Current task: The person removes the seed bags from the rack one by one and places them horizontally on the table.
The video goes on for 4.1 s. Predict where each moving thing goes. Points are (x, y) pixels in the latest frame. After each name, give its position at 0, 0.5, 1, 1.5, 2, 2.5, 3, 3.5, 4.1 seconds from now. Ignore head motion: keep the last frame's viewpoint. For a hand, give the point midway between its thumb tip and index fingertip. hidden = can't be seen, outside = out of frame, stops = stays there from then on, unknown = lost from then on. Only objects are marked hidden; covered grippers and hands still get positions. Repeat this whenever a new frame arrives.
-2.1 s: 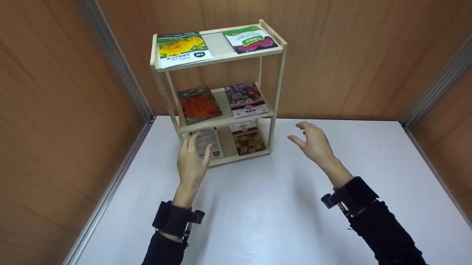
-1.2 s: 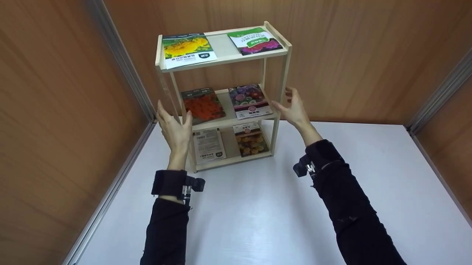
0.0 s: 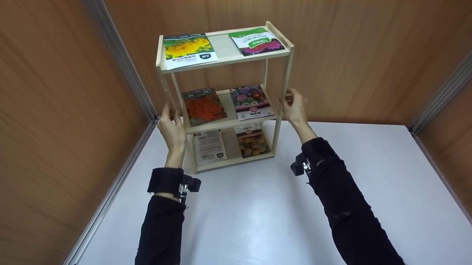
left hand: (170, 106) (170, 106) (169, 106) (170, 107) (170, 107) (171, 106) (168, 120) (169, 105) (168, 58)
right hand: (277, 95) (278, 94) (279, 95) (279, 96) (279, 95) (279, 95) (282, 102) (259, 100) (227, 58)

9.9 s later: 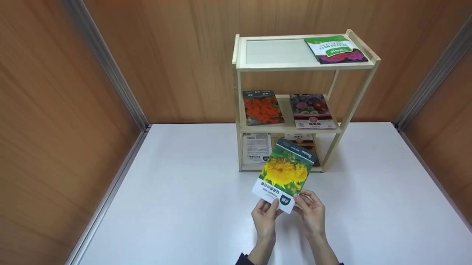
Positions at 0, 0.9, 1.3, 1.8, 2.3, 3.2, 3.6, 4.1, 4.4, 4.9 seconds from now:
yellow sunflower seed bag: (285, 174) (289, 189) (287, 196) (282, 181) (274, 176) (281, 190) (285, 194) (282, 188) (275, 191) (255, 196)
left hand: (272, 195) (266, 202) (261, 205) (263, 188) (271, 187) (267, 197) (267, 197) (259, 195) (254, 199) (234, 204)
right hand: (293, 194) (313, 182) (309, 191) (307, 188) (296, 189) (300, 195) (301, 200) (297, 200) (290, 202) (269, 205)

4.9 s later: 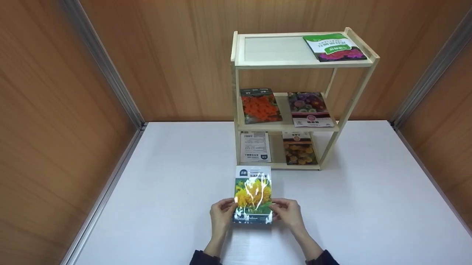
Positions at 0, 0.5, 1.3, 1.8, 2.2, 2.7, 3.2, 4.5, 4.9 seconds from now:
yellow sunflower seed bag: (253, 194) (225, 192) (200, 192) (196, 194) (197, 197) (200, 200) (200, 200) (200, 200) hidden
left hand: (232, 202) (205, 200) (179, 199) (175, 202) (174, 202) (191, 195) (224, 189) (289, 103) (303, 64)
right hand: (267, 204) (238, 201) (212, 201) (209, 203) (208, 202) (226, 195) (267, 188) (345, 102) (354, 53)

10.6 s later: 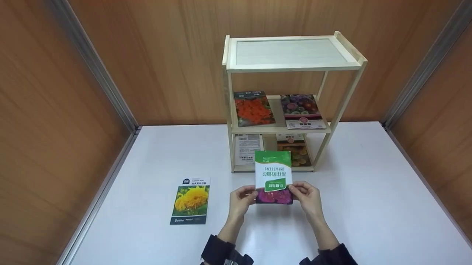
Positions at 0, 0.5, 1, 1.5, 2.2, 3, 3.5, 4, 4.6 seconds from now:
green and white seed bag with magenta flowers: (274, 177) (275, 178) (275, 178) (275, 186) (273, 201) (264, 185) (262, 185) (269, 193) (274, 193)
left hand: (253, 191) (256, 191) (262, 193) (256, 197) (250, 205) (261, 195) (257, 196) (256, 199) (253, 196)
right hand: (286, 186) (286, 189) (284, 191) (293, 185) (292, 196) (283, 193) (277, 198) (288, 196) (287, 199)

